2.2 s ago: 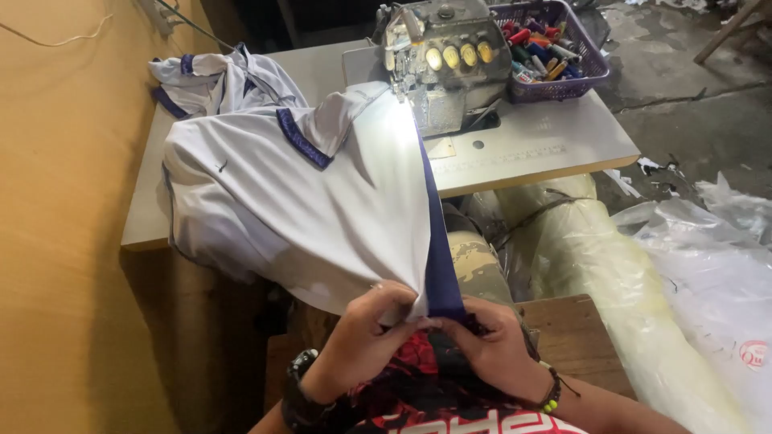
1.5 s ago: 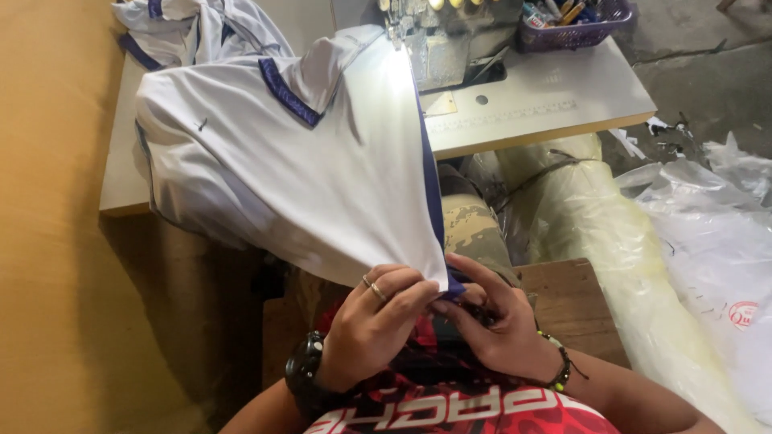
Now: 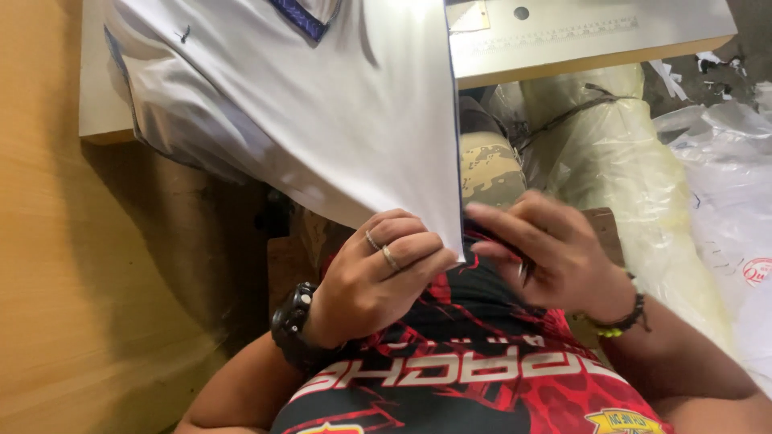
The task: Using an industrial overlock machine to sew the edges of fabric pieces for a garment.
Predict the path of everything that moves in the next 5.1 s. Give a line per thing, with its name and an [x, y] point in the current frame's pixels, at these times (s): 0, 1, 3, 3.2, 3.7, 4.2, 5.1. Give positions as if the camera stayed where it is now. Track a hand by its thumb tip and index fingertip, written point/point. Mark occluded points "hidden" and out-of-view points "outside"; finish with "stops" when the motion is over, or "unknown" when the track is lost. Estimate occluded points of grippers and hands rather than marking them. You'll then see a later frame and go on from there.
light gray jersey with navy trim: [326, 102] [288, 53] outside outside outside outside [215, 16]
small blue thread snips: [526, 268] [440, 212] outside hidden hidden hidden outside
left hand: [449, 256]/[450, 253] [380, 124]/[383, 91] outside outside outside outside outside
right hand: [482, 251]/[476, 212] [420, 219]/[411, 212] outside outside outside outside outside

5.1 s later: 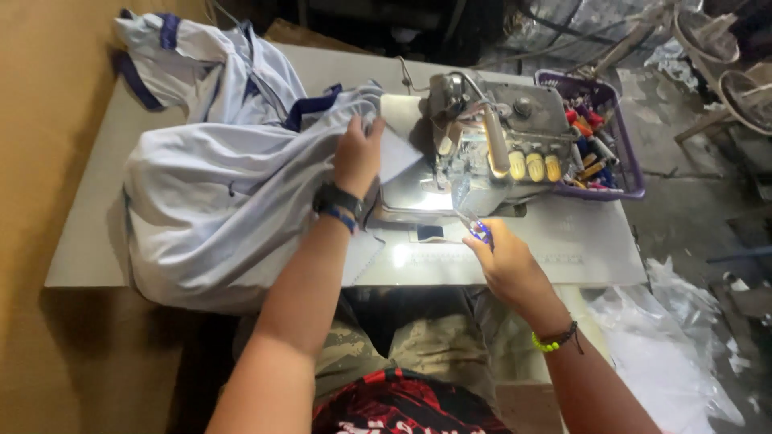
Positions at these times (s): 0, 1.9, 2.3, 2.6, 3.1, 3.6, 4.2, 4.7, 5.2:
light gray jersey with navy trim: [241, 199] hidden [766, 288] [632, 299] [553, 308] [557, 314] stops
light gray jersey with navy trim: [211, 72] [211, 72] [211, 72] [211, 72] [211, 72] [221, 99] [282, 129] [269, 71] [320, 161]
small blue thread snips: [475, 228] hidden hidden hidden [518, 321] [510, 335] [428, 303] [446, 286] [477, 256]
left hand: [385, 122]/[374, 120] [405, 254]/[413, 237] [363, 230]/[369, 218] [332, 220]/[334, 206] [225, 89]/[228, 74] [278, 83]/[278, 78] [271, 110]/[259, 92] outside [256, 80]/[276, 52]

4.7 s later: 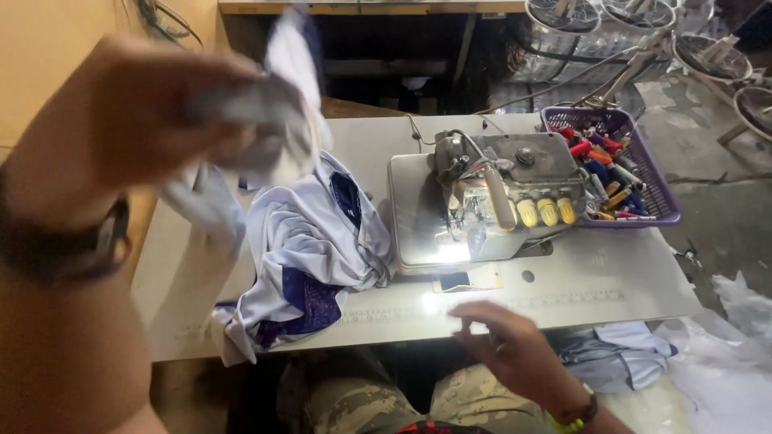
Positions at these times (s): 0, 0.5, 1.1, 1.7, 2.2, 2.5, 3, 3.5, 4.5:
light gray jersey with navy trim: [283, 169] [330, 244] [324, 246] [323, 256] [319, 255] [324, 257] [330, 259] [325, 245] [347, 232]
small blue thread snips: [470, 341] [489, 316] hidden hidden hidden hidden [428, 319] [407, 329] hidden
left hand: [248, 128]/[267, 92] [273, 178]/[286, 157] [324, 306]/[321, 293] [262, 267]/[263, 262] [290, 245]/[292, 238] [306, 299]/[304, 294] [336, 339]/[331, 341] [306, 340]/[310, 337] [455, 254]/[450, 252]
right hand: [457, 341]/[455, 322] [448, 296]/[456, 299] [388, 324]/[373, 318] [382, 359]/[400, 342] [377, 295]/[377, 300] [400, 300]/[396, 293] [399, 321]/[407, 320] [384, 334]/[394, 332] [470, 310]/[455, 309]

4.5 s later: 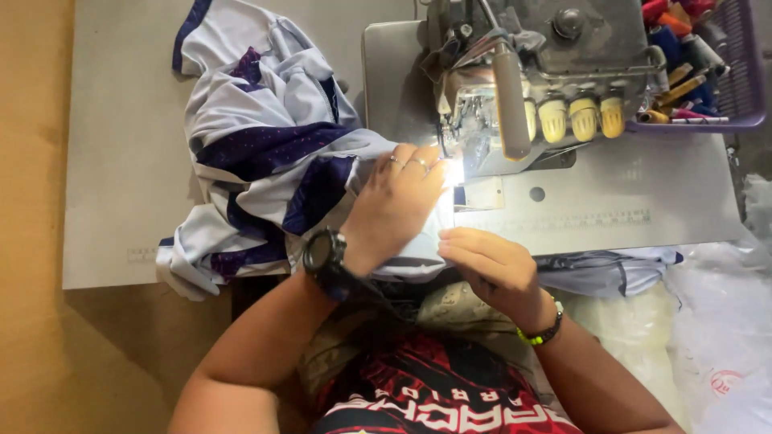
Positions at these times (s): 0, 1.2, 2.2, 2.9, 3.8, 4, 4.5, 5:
light gray jersey with navy trim: [289, 151] [299, 140] [309, 160] [299, 164] [298, 175] [296, 162] [310, 153] [295, 119]
small blue thread snips: hidden hidden hidden [448, 274] [474, 318] [479, 327] [524, 333] hidden
left hand: [444, 176]/[439, 173] [443, 172]/[435, 137] [426, 270]/[408, 272] [384, 327]/[370, 305] [395, 237]/[403, 201] [412, 195]/[414, 197] [418, 188]/[431, 194] [407, 131]/[416, 135]
right hand: [454, 254]/[436, 251] [468, 220]/[454, 217] [453, 215]/[452, 211] [429, 297]/[425, 289] [435, 358]/[446, 346] [443, 331]/[440, 329] [479, 340]/[485, 333] [464, 265]/[462, 259]

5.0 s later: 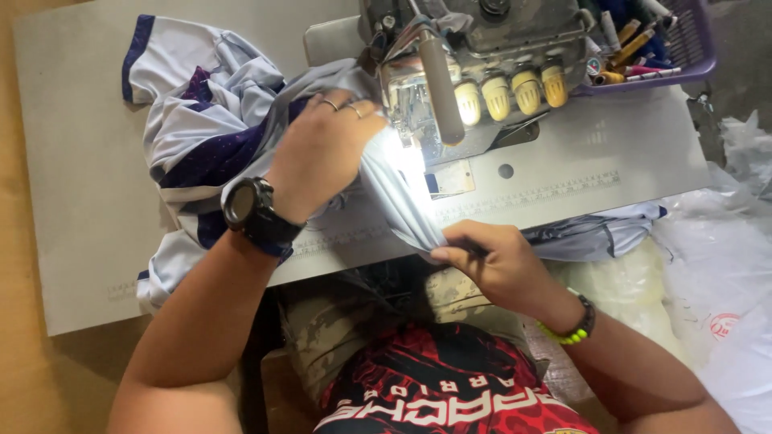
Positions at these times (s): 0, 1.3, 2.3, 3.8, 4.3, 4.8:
light gray jersey with navy trim: [247, 133] [244, 154] [231, 172] [237, 153] [254, 165] [250, 159]
small blue thread snips: hidden hidden [406, 208] hidden [454, 263] [449, 212]
left hand: [365, 127]/[376, 129] [348, 242]/[330, 228] [364, 234]/[339, 208] [308, 178]/[342, 143] [397, 181]/[407, 177] [369, 145]/[390, 131]
right hand: [438, 252]/[436, 247] [427, 181]/[416, 166] [379, 206]/[370, 202] [387, 267]/[385, 264] [423, 257]/[419, 251] [418, 206]/[415, 203]

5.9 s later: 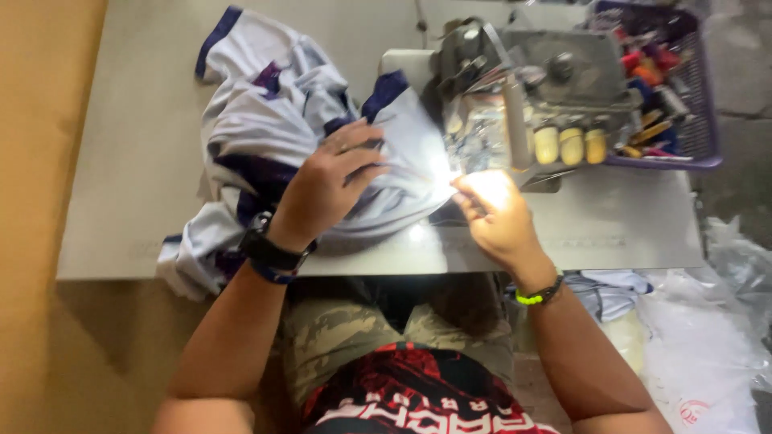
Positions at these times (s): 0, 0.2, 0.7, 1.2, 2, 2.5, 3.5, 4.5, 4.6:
light gray jersey with navy trim: [302, 139] [314, 136] [321, 117] [319, 156] [320, 141] [317, 133] [288, 137] [239, 154] [258, 147]
small blue thread snips: hidden hidden [471, 269] [503, 273] [490, 242] [470, 212] [459, 187] [369, 223] [360, 227]
left hand: [384, 169]/[385, 157] [409, 234]/[413, 232] [352, 178]/[373, 153] [454, 208]/[453, 210] [436, 209]/[444, 206] [439, 193]/[440, 200] [416, 150]/[412, 125] [258, 185]/[241, 147] [266, 149]/[260, 142]
right hand: [456, 193]/[455, 189] [444, 203]/[446, 196] [425, 262]/[423, 259] [464, 268]/[465, 266] [457, 230]/[458, 229] [451, 196]/[453, 197] [460, 203]/[476, 194] [375, 236]/[358, 229] [338, 232]/[330, 227]

